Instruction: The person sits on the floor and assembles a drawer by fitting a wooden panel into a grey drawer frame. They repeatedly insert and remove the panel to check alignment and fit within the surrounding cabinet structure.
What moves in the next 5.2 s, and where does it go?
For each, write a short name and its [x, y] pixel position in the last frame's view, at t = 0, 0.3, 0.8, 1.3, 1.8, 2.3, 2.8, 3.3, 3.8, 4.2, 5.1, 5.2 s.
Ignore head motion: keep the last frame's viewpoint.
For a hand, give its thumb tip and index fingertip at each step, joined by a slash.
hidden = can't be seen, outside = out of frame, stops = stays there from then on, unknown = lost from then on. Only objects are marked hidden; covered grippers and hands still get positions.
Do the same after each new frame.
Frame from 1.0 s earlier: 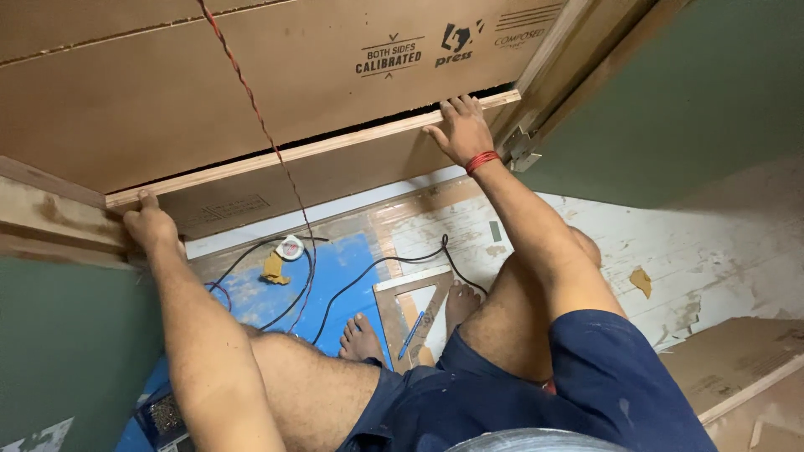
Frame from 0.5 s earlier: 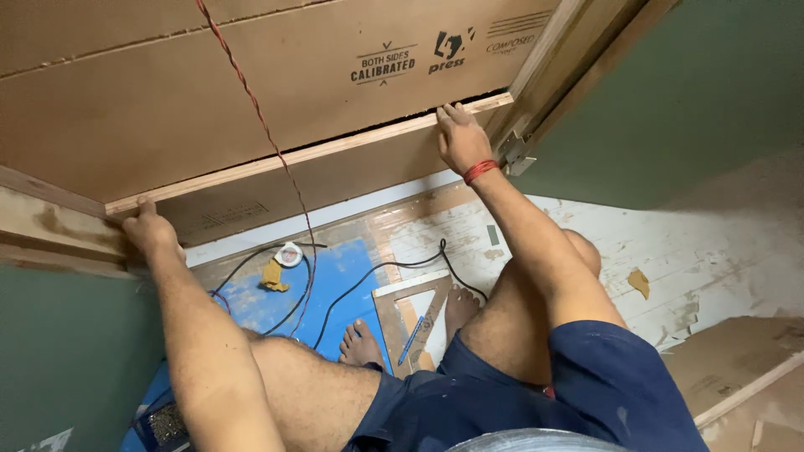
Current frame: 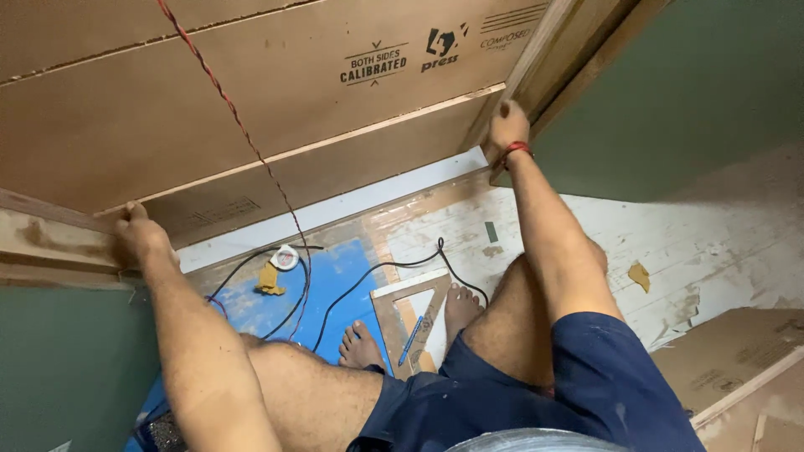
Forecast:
long narrow brown plywood panel: [322, 171] [322, 166] [321, 165] [329, 161] stops
left hand: [130, 203]/[137, 211] [117, 201]/[123, 207] [72, 201]/[72, 214] [102, 194]/[101, 211] [117, 196]/[120, 206] [118, 200]/[131, 207] [132, 196]/[140, 208] [137, 195]/[142, 207] [131, 198]/[132, 209] [130, 199]/[128, 207] [132, 194]/[134, 205] [132, 193]/[135, 205]
right hand: [498, 112]/[503, 101] [500, 107]/[504, 86] [507, 114]/[502, 85] [500, 107]/[505, 83] [493, 110]/[500, 82] [497, 98]/[498, 79] [498, 107]/[499, 80] [498, 108]/[501, 80] [508, 103]/[501, 83] [509, 99]/[503, 80] [486, 108]/[489, 81] [480, 118]/[485, 85]

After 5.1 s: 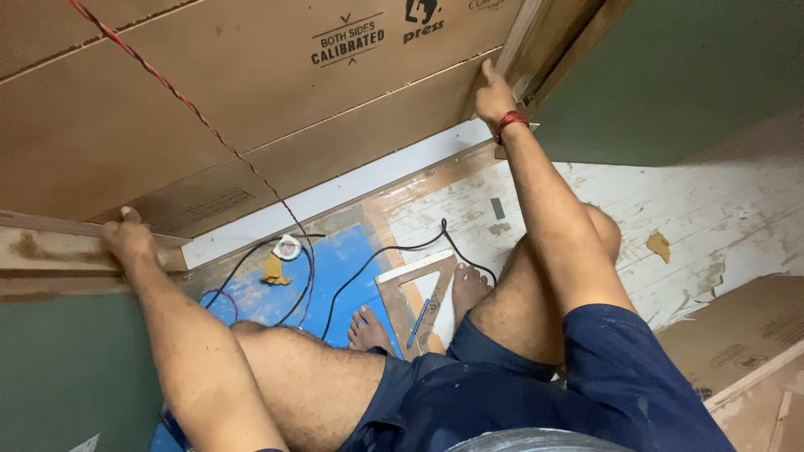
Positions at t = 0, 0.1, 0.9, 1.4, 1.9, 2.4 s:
long narrow brown plywood panel: [322, 153] [321, 156] [327, 155] [327, 164] [316, 173] [301, 178]
left hand: [127, 209]/[131, 219] [127, 208]/[132, 219] [132, 205]/[141, 218] [128, 217]/[112, 227] [141, 212]/[140, 223] [125, 225]/[128, 239]
right hand: [484, 91]/[486, 59] [479, 101]/[483, 64] [470, 104]/[471, 73] [464, 90]/[458, 93] [458, 118]/[447, 104] [442, 123]/[432, 108]

